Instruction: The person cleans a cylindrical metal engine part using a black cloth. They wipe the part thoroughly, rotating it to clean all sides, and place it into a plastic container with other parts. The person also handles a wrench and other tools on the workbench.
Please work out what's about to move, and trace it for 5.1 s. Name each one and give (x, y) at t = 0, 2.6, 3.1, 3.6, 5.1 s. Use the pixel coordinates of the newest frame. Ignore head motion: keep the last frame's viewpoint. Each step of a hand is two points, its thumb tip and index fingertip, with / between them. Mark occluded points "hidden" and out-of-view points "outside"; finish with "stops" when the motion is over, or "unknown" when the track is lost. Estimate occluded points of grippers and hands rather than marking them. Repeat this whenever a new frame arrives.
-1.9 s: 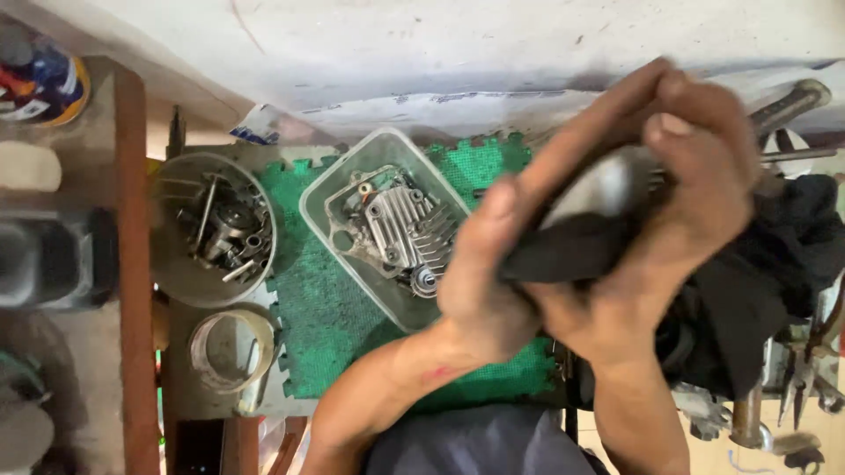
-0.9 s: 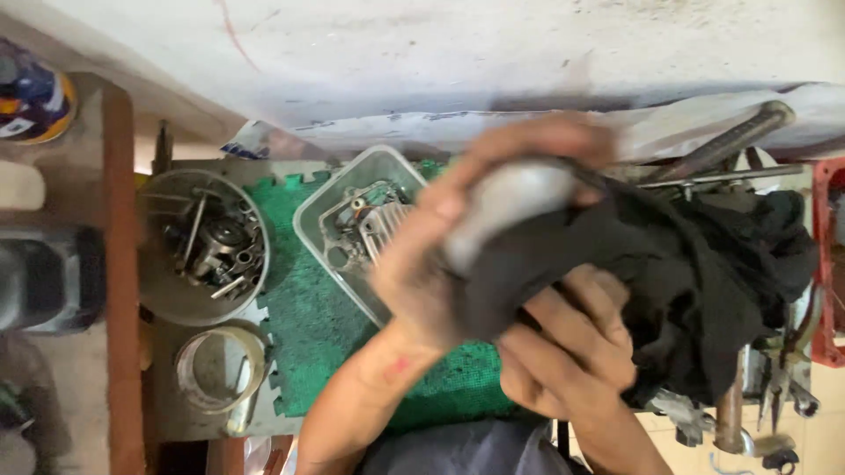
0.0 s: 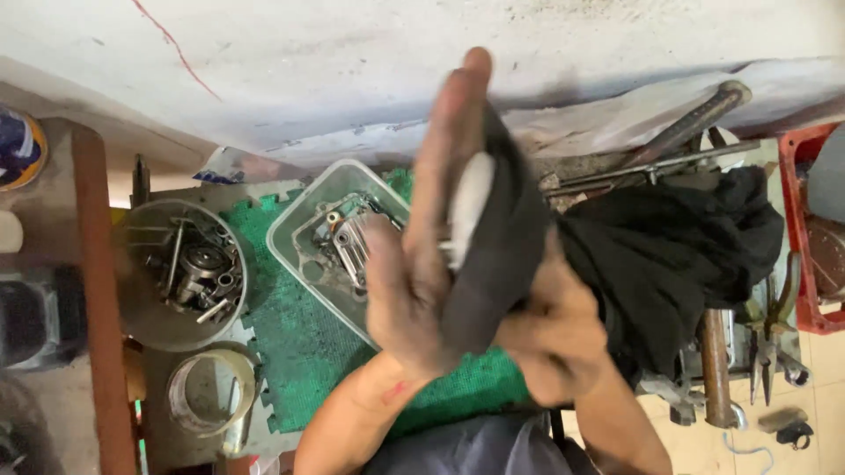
round silver metal engine cover: (470, 211) (501, 342) (502, 335) (505, 319) (450, 202)
black cloth: (621, 264) (641, 266) (639, 260) (660, 279) (613, 271)
right hand: (503, 348)/(480, 333) (535, 301)/(534, 272) (539, 287)/(539, 267) (543, 236)/(536, 237) (672, 253)/(652, 215)

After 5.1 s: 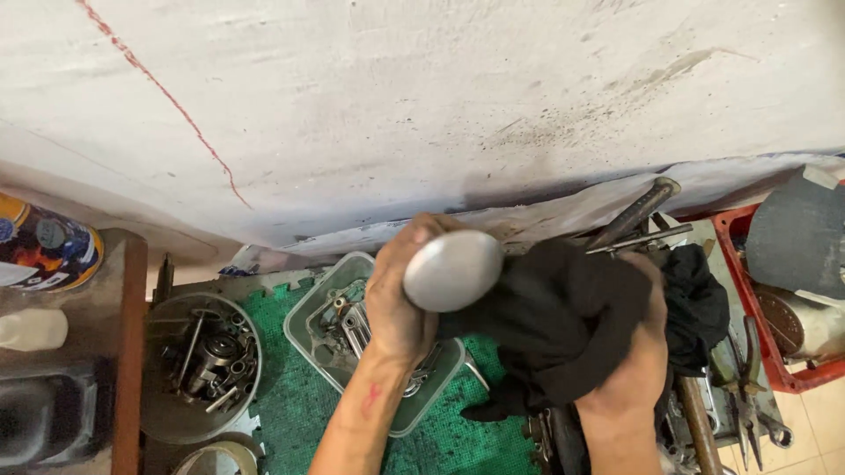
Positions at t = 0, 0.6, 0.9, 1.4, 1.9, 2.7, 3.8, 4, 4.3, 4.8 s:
round silver metal engine cover: (452, 270) (504, 302) (523, 309) (521, 300) (516, 296) (529, 329) (496, 305) (512, 330) (508, 316) (506, 300)
black cloth: (581, 317) (637, 345) (627, 341) (636, 337) (638, 331) (642, 331) (630, 341) (640, 345) (642, 349) (638, 339)
left hand: (420, 237)/(445, 254) (467, 291)/(482, 295) (496, 300)/(506, 288) (496, 305)/(501, 302) (503, 310)/(499, 304) (505, 327)/(507, 326) (451, 281)/(469, 271) (493, 292)/(473, 284) (510, 295)/(513, 292) (506, 285)/(506, 282)
right hand: (621, 300)/(604, 272) (507, 332)/(536, 298) (525, 369)/(560, 266) (509, 360)/(551, 261) (528, 326)/(533, 256) (560, 235)/(561, 243) (595, 384)/(588, 274) (550, 331)/(525, 280) (518, 347)/(522, 264) (465, 334)/(513, 257)

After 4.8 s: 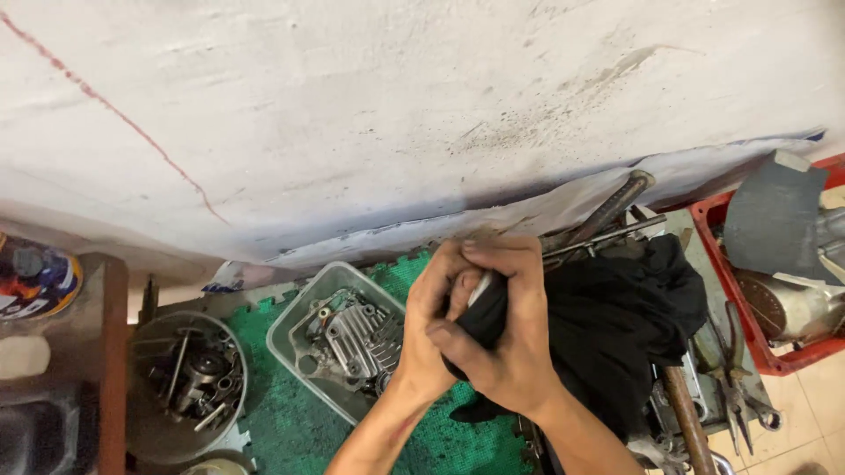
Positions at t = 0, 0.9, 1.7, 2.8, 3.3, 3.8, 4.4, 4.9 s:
round silver metal engine cover: (478, 293) (433, 332) (435, 290) (501, 305) (481, 294) (473, 288) (477, 274) (454, 292)
black cloth: (601, 323) (619, 325) (585, 330) (593, 329) (591, 327) (594, 323) (597, 323) (603, 322)
left hand: (479, 278)/(480, 276) (424, 282)/(443, 283) (400, 265)/(416, 247) (495, 269)/(493, 267) (475, 259)/(488, 261) (466, 263)/(477, 251) (478, 275)/(473, 259) (443, 260)/(452, 250)
right hand: (436, 328)/(480, 251) (536, 234)/(560, 239) (477, 328)/(497, 307) (502, 355)/(501, 337) (491, 357)/(484, 340) (471, 352)/(464, 332) (473, 319)/(475, 291) (516, 306)/(502, 262)

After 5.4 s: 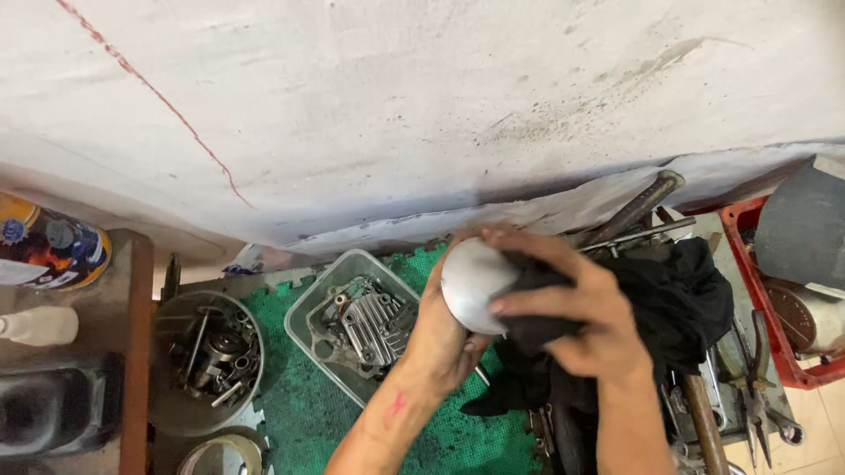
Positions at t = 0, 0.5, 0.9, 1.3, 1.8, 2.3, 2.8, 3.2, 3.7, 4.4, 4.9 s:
round silver metal engine cover: (479, 285) (461, 278) (468, 282) (472, 276) (479, 279) (468, 283) (460, 296) (481, 306) (505, 297) (490, 313) (433, 302)
black cloth: (631, 317) (622, 317) (617, 315) (618, 318) (622, 314) (618, 311) (629, 318) (641, 315) (638, 319) (656, 334) (628, 330)
left hand: (468, 252)/(496, 229) (465, 264)/(464, 249) (454, 252)/(464, 244) (465, 259)/(468, 240) (459, 248)/(477, 251) (455, 252)/(463, 245) (458, 258)/(472, 252) (479, 270)/(489, 264) (497, 269)/(512, 266) (490, 283)/(494, 277) (426, 256)/(438, 261)
right hand: (526, 334)/(494, 307) (496, 334)/(469, 275) (510, 318)/(513, 303) (489, 339)/(482, 332) (501, 335)/(489, 320) (500, 348)/(487, 330) (506, 353)/(497, 342) (539, 312)/(543, 309) (525, 337)/(513, 325) (541, 272)/(538, 259) (544, 304)/(558, 283)

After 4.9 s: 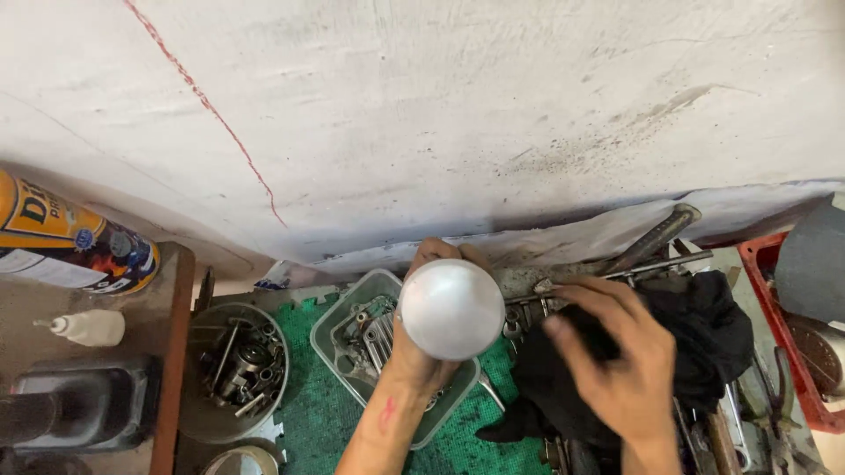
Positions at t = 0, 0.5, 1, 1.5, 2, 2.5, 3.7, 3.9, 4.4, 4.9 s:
round silver metal engine cover: (452, 309) (469, 325) (519, 319) (505, 343) (475, 362) (477, 391) (461, 361) (467, 360) (472, 364) (470, 366)
left hand: (448, 266)/(458, 271) (455, 278)/(464, 269) (482, 335)/(482, 309) (506, 404)/(444, 315) (485, 381)/(434, 353) (517, 411)/(446, 374) (490, 399)/(422, 300) (492, 406)/(433, 297) (487, 401)/(469, 332) (479, 388)/(469, 336)
right hand: (557, 316)/(571, 297) (455, 370)/(519, 282) (581, 313)/(492, 279) (564, 355)/(484, 284) (520, 354)/(511, 331) (511, 373)/(523, 366) (510, 355)/(509, 350) (506, 363)/(507, 352) (510, 379)/(506, 369) (501, 383)/(506, 380)

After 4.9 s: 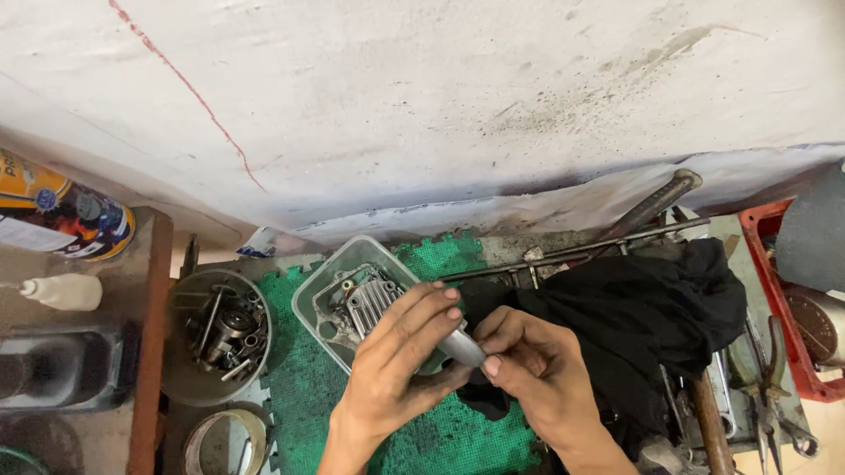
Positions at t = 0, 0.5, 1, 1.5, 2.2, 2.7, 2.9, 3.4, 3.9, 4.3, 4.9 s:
round silver metal engine cover: (458, 344) (392, 408) outside outside outside outside outside outside outside hidden hidden
left hand: (466, 367)/(456, 313) (430, 424)/(401, 363) outside/(259, 415) outside outside outside outside unknown
right hand: (489, 362)/(495, 359) (468, 384)/(466, 378) outside/(324, 399) outside outside outside outside outside outside outside (531, 388)/(523, 348)

